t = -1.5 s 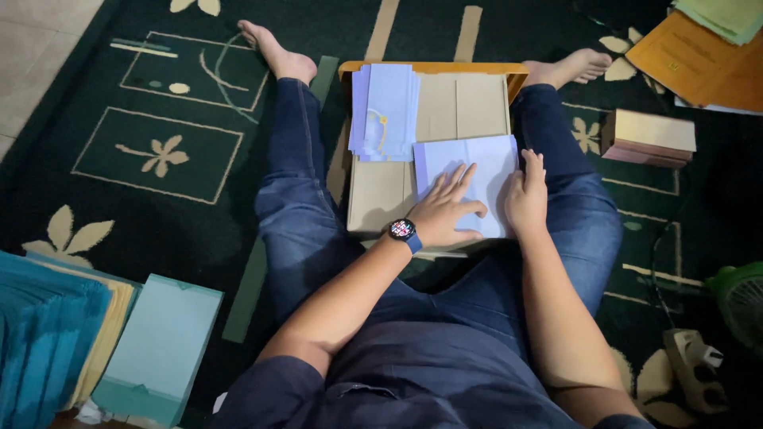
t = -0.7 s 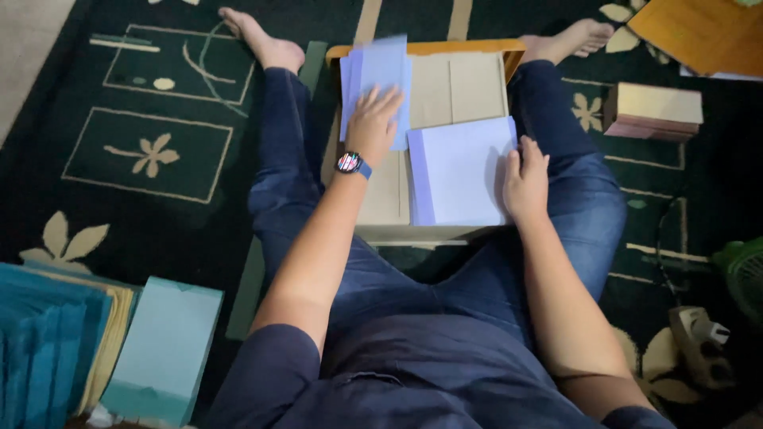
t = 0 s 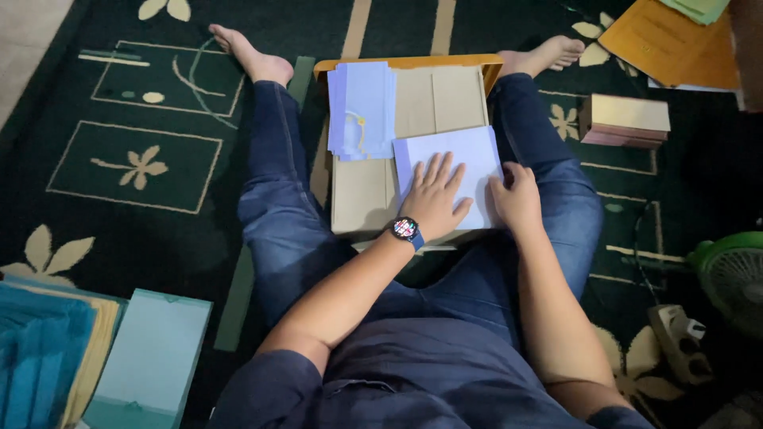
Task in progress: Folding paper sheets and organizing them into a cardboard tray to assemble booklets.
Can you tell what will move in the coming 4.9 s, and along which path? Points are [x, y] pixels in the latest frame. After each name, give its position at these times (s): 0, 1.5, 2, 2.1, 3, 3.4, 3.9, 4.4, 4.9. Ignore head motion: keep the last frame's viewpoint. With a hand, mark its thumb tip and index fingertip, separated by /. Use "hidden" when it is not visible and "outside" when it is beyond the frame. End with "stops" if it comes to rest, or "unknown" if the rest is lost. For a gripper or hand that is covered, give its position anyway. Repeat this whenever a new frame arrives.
stack of unfolded lavender sheets: [448, 180] [482, 173] [480, 172] [472, 176] [456, 188] [456, 188] [445, 183] [432, 179] [431, 181]
lavender folding card: [448, 180] [483, 176] [481, 171] [472, 176] [456, 188] [457, 188] [446, 183] [430, 180] [421, 179]
left hand: [470, 201]/[462, 165] [433, 177]/[410, 144] [441, 173]/[423, 154] [433, 176]/[411, 159] [469, 202]/[460, 165] [468, 202]/[460, 164] [453, 197]/[449, 163] [438, 194]/[434, 159] [430, 186]/[433, 160]
right hand: [492, 179]/[506, 166] [523, 189]/[536, 171] [510, 174]/[515, 173] [501, 172]/[506, 172] [486, 198]/[503, 171] [490, 194]/[506, 183] [482, 194]/[487, 187] [469, 193]/[490, 170] [444, 197]/[450, 174]

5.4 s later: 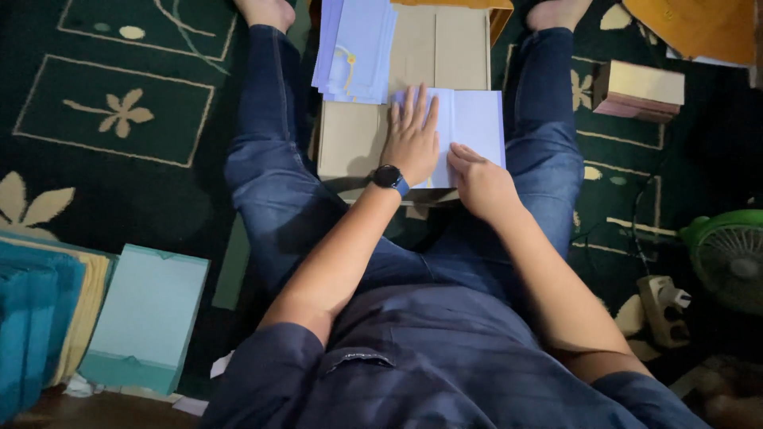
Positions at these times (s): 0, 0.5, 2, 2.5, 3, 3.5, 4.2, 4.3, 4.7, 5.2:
lavender folding card: [427, 137] [421, 140] [421, 138] [425, 138] [425, 137] [424, 137] [424, 139] [423, 136] outside [364, 47]
left hand: [435, 133]/[437, 97] [433, 131]/[431, 104] [439, 131]/[429, 100] [453, 142]/[445, 108] [464, 169]/[459, 130] [458, 192]/[455, 174] [447, 180]/[467, 147] [440, 168]/[461, 140] [388, 52]/[409, 34] [346, 62]/[298, 36]
right hand: [461, 171]/[446, 157] [450, 136]/[441, 105] [458, 145]/[446, 115] [470, 145]/[470, 112] [471, 140]/[470, 110] stops

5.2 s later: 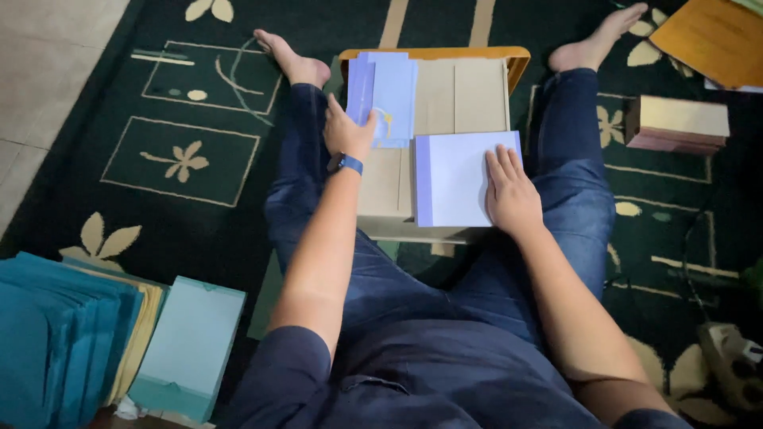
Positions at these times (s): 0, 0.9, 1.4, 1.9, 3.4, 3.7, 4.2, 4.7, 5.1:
bundle of folded lavender cards: [381, 100] [384, 94] [402, 99] [403, 83] [495, 161] [488, 161] [488, 159] [489, 163] [493, 166]
lavender folding card: [389, 100] [393, 94] [410, 95] [412, 80] hidden hidden hidden hidden hidden
left hand: [372, 114]/[330, 94] [360, 99]/[338, 107] [397, 119]/[380, 118] [400, 112]/[379, 104] [481, 178]/[456, 145] [477, 177]/[451, 146] [470, 169]/[457, 148] [469, 172]/[443, 128] [459, 170]/[449, 147]
right hand: [493, 181]/[489, 154] [491, 180]/[489, 153] [490, 179]/[487, 152] [490, 180]/[487, 153] [497, 173]/[540, 130] [498, 173]/[499, 136] [492, 179]/[508, 141] [507, 172]/[498, 161] [462, 185]/[452, 141]

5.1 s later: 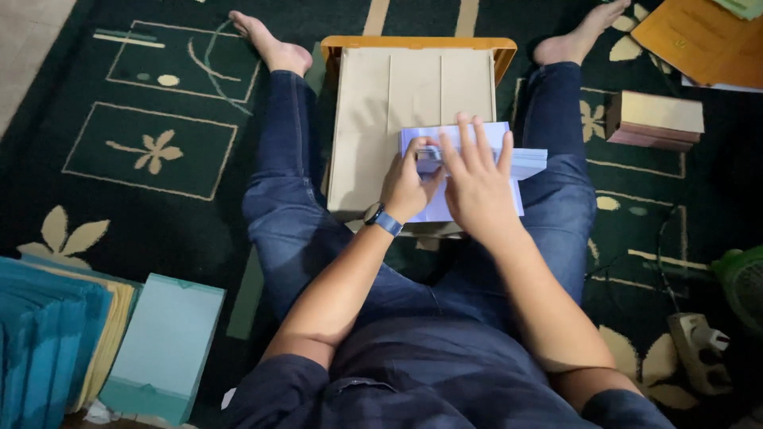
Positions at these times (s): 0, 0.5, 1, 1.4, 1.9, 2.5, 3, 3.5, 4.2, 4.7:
bundle of folded lavender cards: [483, 163] [481, 158] [478, 158] [478, 158] [476, 152] [478, 156] [484, 141] [473, 146] [472, 155] [470, 151]
left hand: [448, 166]/[438, 142] [445, 167]/[435, 132] [440, 161]/[433, 148] [448, 160]/[437, 139] [442, 153]/[442, 145] [444, 152]/[443, 146] [473, 153]/[462, 140] [458, 157]/[447, 148] [461, 162]/[444, 159] [461, 160]/[445, 144]
right hand: [452, 182]/[441, 137] [511, 175]/[558, 112] [517, 164]/[520, 158] [516, 158]/[516, 149] [500, 162]/[503, 139] [468, 157]/[466, 152] [495, 145]/[499, 131] [505, 138]/[563, 84] [507, 143]/[509, 129] [469, 162]/[470, 144]

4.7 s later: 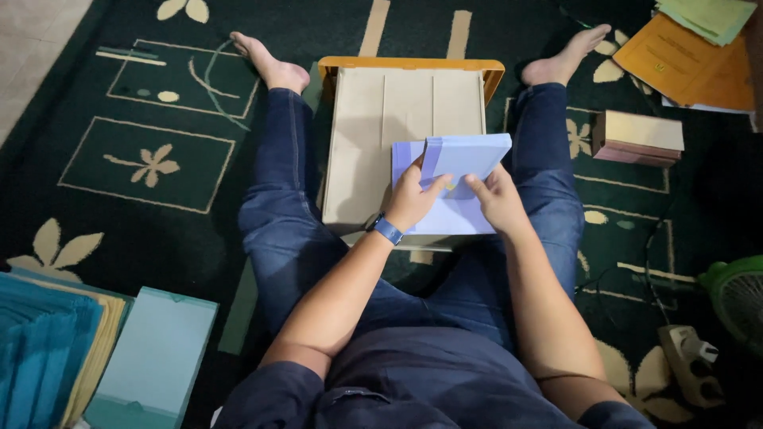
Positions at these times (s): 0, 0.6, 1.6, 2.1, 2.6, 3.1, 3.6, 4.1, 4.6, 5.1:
bundle of folded lavender cards: [463, 164] [451, 151] [362, 97] stops
lavender folding card: [447, 191] [447, 191] [447, 191] [447, 191] [454, 184] [451, 183] [450, 183] [443, 178] [430, 183] [428, 184]
left hand: [454, 173]/[438, 157] [437, 166]/[425, 151] [352, 144]/[335, 120] [342, 138]/[336, 121] [409, 328]/[402, 296] [463, 317]/[438, 313] [461, 198]/[466, 176] [456, 193]/[460, 178] [448, 188]/[454, 164] [439, 182]/[430, 154]
right hand: [461, 175]/[462, 157] [448, 171]/[448, 159] [384, 105]/[389, 104] [388, 108]/[395, 107] [479, 141]/[477, 137] [512, 190]/[518, 181] [492, 197]/[509, 179] [457, 225]/[457, 192] [464, 206]/[453, 195] [464, 205]/[452, 181]

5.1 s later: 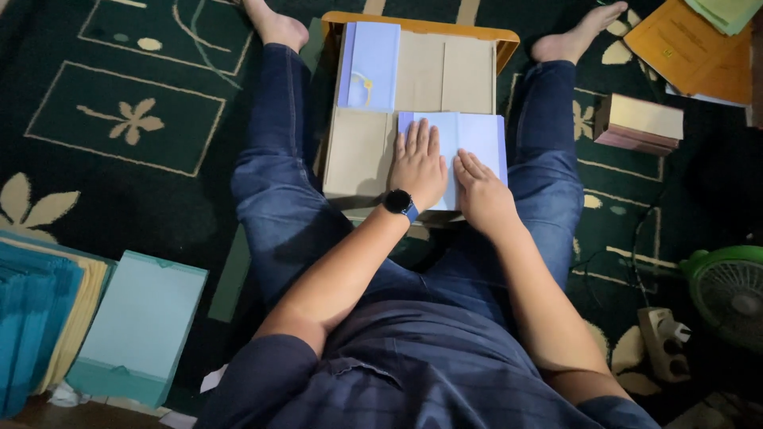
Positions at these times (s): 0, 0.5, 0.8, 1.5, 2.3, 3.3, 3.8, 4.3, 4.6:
lavender folding card: [428, 161] [425, 160] [426, 159] [427, 158] [428, 159] [431, 158] [357, 162] stops
left hand: [442, 159]/[435, 129] [438, 160]/[435, 130] [438, 159]/[436, 130] [439, 158]/[431, 128] [472, 206]/[470, 184] [453, 190]/[473, 174] [373, 198]/[383, 182] [379, 203]/[383, 185] [376, 194]/[384, 183]
right hand: [466, 184]/[455, 159] [458, 163]/[450, 132] [460, 161]/[452, 133] [463, 164]/[453, 134] [490, 177]/[495, 152] [490, 174]/[509, 144] [489, 176]/[506, 147] [485, 176]/[501, 150] [485, 176]/[500, 150]

